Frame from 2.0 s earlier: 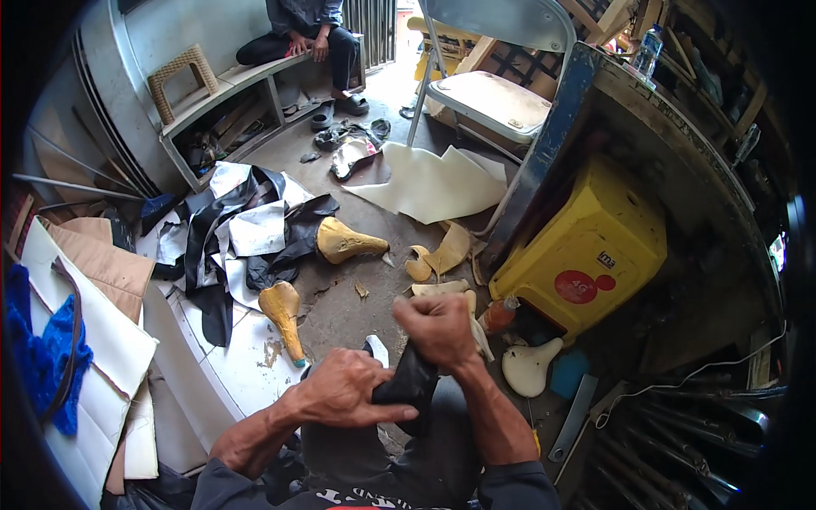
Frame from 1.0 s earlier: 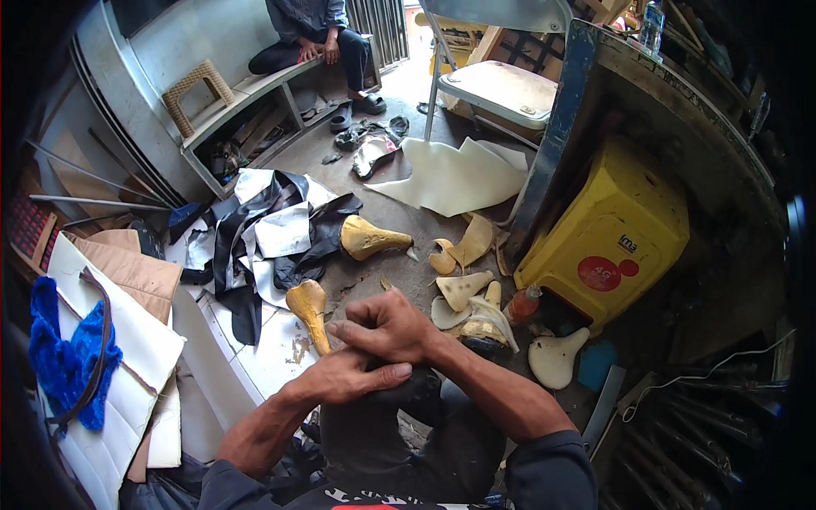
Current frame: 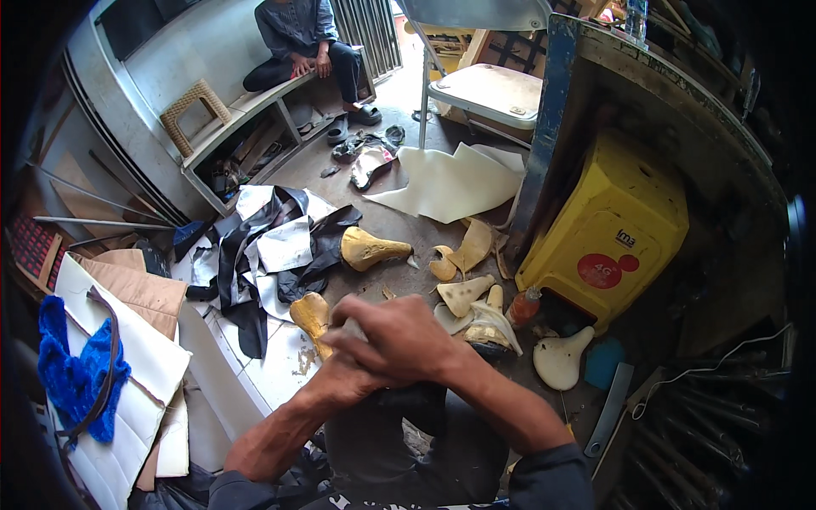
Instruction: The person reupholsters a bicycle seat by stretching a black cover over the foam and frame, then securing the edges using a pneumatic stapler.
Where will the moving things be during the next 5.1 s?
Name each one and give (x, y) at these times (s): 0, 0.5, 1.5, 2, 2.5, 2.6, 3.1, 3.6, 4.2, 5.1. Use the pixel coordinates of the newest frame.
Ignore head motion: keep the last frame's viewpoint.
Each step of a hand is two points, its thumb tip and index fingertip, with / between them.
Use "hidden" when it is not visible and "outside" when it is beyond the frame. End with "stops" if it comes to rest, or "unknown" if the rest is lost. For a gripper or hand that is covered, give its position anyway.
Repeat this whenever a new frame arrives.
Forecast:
bicycle seat with black cover: (416, 402) (389, 393) (419, 399) (456, 400) (443, 373) (442, 369) (438, 369) (441, 366) (444, 368) (445, 372)
left hand: (407, 376)/(404, 353) (394, 397)/(398, 353) (402, 396)/(405, 387) (455, 422)/(452, 410) (459, 411)/(454, 403) (458, 410)/(452, 403) (456, 416)/(445, 412) (459, 412)/(450, 408) (463, 418)/(459, 408) (461, 423)/(475, 396)
right hand: (335, 334)/(345, 318) (403, 347)/(405, 329) (438, 305)/(425, 342) (499, 320)/(474, 356) (504, 501)/(524, 496) outside (512, 509)/(526, 504) (513, 487)/(508, 435) (510, 469)/(512, 436) (536, 481)/(522, 430)

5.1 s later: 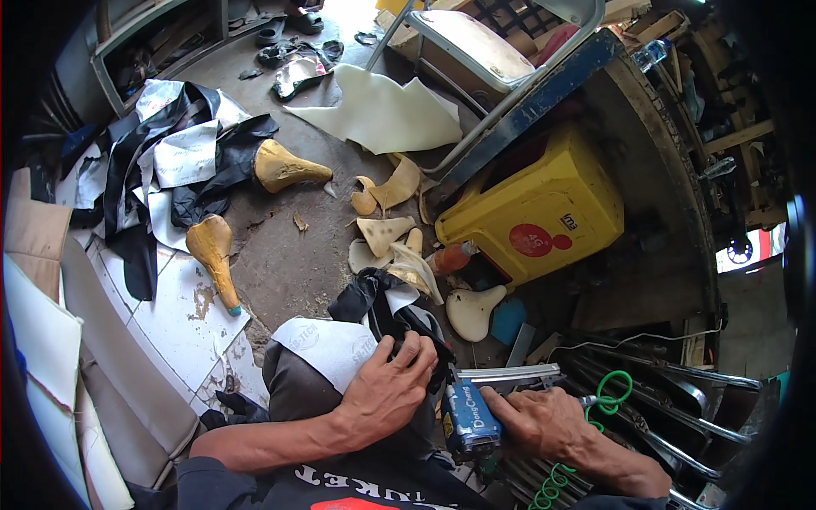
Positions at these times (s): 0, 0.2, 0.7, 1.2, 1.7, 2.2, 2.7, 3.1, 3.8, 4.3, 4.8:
bicycle seat with black cover: (395, 325) (388, 324) (394, 326) (389, 325) (393, 325) (426, 338) (437, 344) (440, 344) (432, 342) (408, 341) (423, 371)
blue pneumatic stapler: (477, 411) (465, 399) (468, 407) (456, 398) (485, 400) (475, 306) (447, 383) (487, 403) stops
left hand: (417, 382)/(429, 352) (415, 381)/(428, 351) (412, 381)/(413, 353) (412, 386)/(414, 358) (400, 379)/(416, 354) (420, 355)/(413, 327) (438, 349)/(454, 328) (441, 326)/(447, 316) (444, 357)/(447, 328) (397, 321)/(404, 313) (429, 344)/(451, 325)
right hand: (503, 435)/(487, 389) (496, 418)/(482, 381) (497, 422)/(491, 389) (494, 406)/(483, 375) (498, 408)/(490, 376) (464, 320)/(459, 320) (434, 387)/(455, 379) (438, 353)/(447, 322) (408, 378)/(435, 340) (410, 356)/(426, 323) (428, 353)/(442, 326)

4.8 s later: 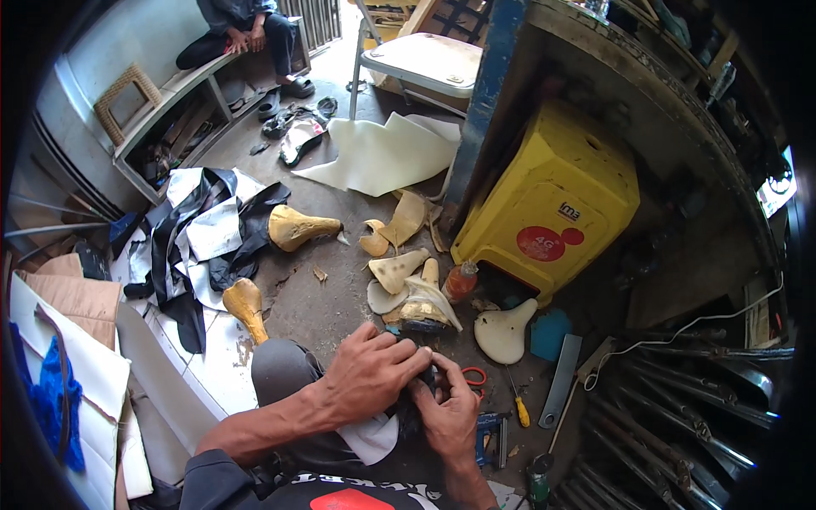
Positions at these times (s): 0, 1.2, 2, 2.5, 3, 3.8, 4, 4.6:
bicycle seat with black cover: (405, 402) (411, 369) (413, 399) (394, 404) (391, 405) (392, 395) (399, 392) (403, 392)
blue pneumatic stapler: (490, 436) (490, 436) (487, 433) (520, 417) (482, 440) (504, 433) (520, 391) (483, 370)
left hand: (409, 375)/(428, 354) (391, 386)/(413, 364) (428, 406)/(434, 392) (425, 413)/(432, 401) (426, 421)/(433, 408) (429, 402)/(436, 389) (438, 411)/(448, 396) (424, 418)/(437, 403)
right hand: (414, 383)/(432, 356) (422, 372)/(443, 345) (469, 450)/(493, 439) (505, 432)/(514, 424) (498, 460)/(479, 414) (493, 458)/(508, 410) (449, 425)/(484, 408) (441, 403)/(482, 374)

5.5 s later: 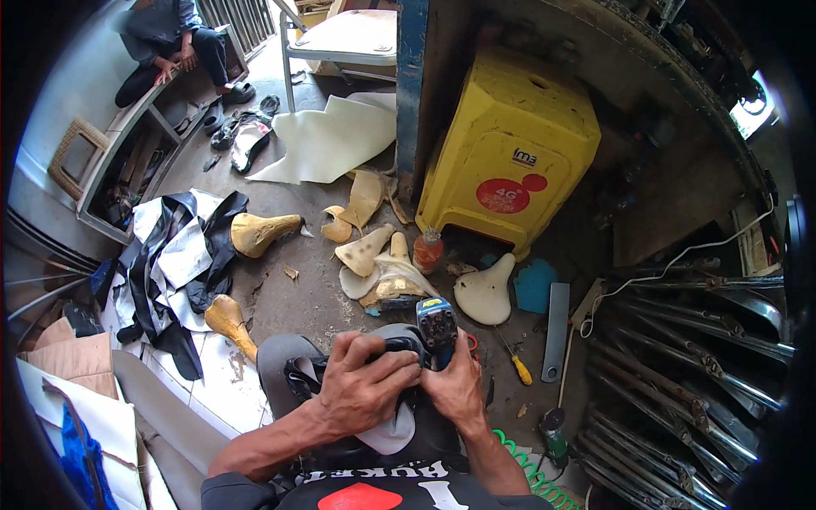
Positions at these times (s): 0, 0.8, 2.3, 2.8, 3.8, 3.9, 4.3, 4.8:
bicycle seat with black cover: (389, 363) (387, 360) (402, 371) (395, 389) (348, 356) (348, 354) (343, 351) (340, 362)
blue pneumatic stapler: (436, 329) (463, 389) (458, 352) (468, 337) (491, 405) stops
left hand: (404, 383)/(414, 368) (395, 368)/(388, 371) (412, 394)/(413, 367) (400, 383)/(416, 353) (359, 403)/(342, 387) (337, 397)/(324, 380) (366, 418)/(350, 408) (332, 372)/(326, 372)
right hand: (408, 364)/(445, 324) (480, 398)/(467, 355) (412, 405)/(454, 356) (446, 366)/(464, 343) (364, 313)/(356, 326) (367, 308)/(360, 324) (352, 309)/(350, 323) (333, 328)/(338, 332)

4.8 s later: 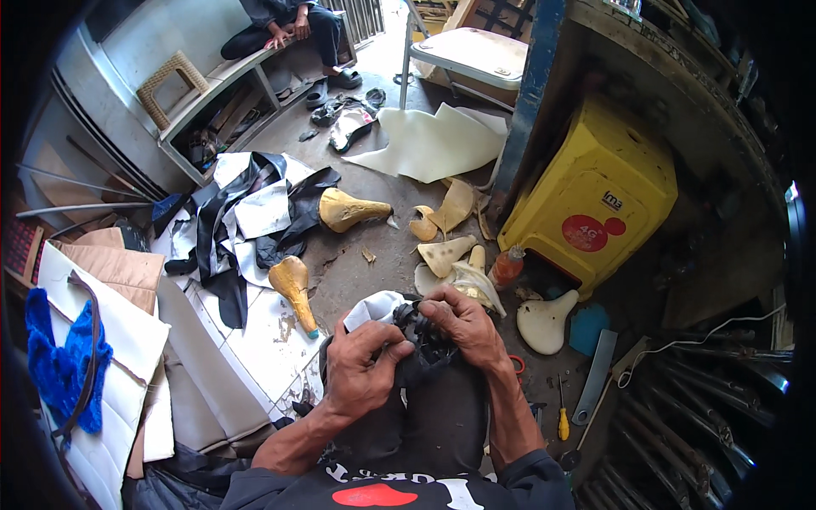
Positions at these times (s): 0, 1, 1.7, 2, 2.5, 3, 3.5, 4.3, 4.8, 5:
bicycle seat with black cover: (416, 339) (424, 330) (415, 328) (425, 323) (423, 322) (434, 324) (422, 326) (424, 333) (433, 344) (430, 349)
blue pneumatic stapler: (533, 418) (533, 418) (541, 413) (509, 435) (487, 428) (484, 420) (552, 465) (520, 439) (529, 445) (529, 445)
left hand: (406, 347)/(401, 345) (425, 369)/(421, 355) (428, 371)/(414, 366) (436, 367)/(425, 358) (438, 367)/(427, 361) (428, 392)/(431, 379) (423, 383)/(424, 370) (434, 395)/(433, 385) (453, 363)/(436, 348) (455, 374)/(435, 347)
right hand: (421, 305)/(419, 313) (502, 332)/(501, 313) (535, 421)/(537, 428) (481, 459)/(486, 440) (459, 459)/(466, 444) (452, 448)/(470, 429) (494, 477)/(512, 455) (512, 452)/(531, 444) (458, 384)/(473, 365) (463, 377)/(475, 361)

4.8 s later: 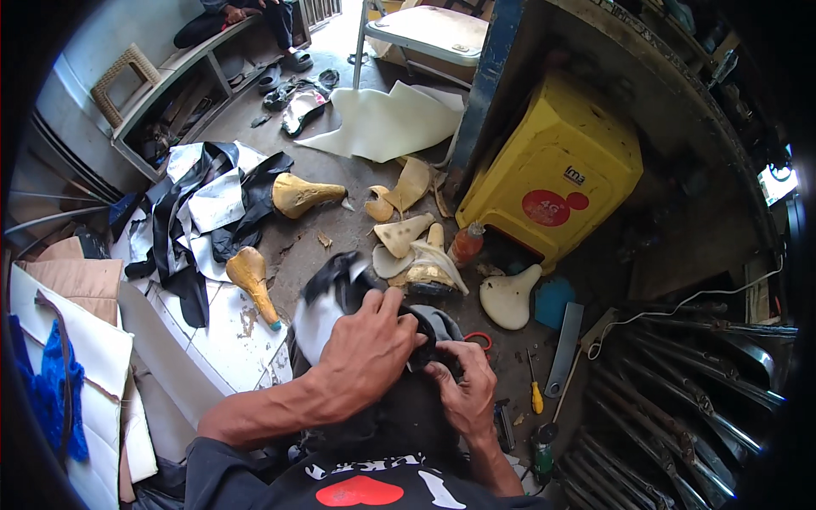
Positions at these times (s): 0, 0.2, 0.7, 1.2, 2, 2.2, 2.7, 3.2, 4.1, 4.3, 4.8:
bicycle seat with black cover: (395, 329) (392, 334) (397, 336) (399, 351) (406, 334) (406, 340) (424, 357) (421, 360) (404, 350) (407, 350) (418, 360)
left hand: (418, 347)/(399, 333) (421, 359)/(397, 332) (426, 343)/(416, 336) (434, 347)/(418, 348) (423, 346)/(417, 321) (419, 348)/(435, 297) (417, 358)/(438, 323) (394, 362)/(429, 330) (408, 353)/(412, 321) (416, 349)/(411, 326) (406, 363)/(427, 345)
right hand: (425, 368)/(439, 348) (430, 361)/(441, 343) (434, 367)/(441, 360) (443, 360)/(453, 355) (440, 357)/(455, 341) (456, 342)/(462, 326) (448, 361)/(447, 340) (441, 383)/(435, 361) (427, 384)/(419, 359) (425, 387)/(417, 362) (427, 370)/(431, 358)

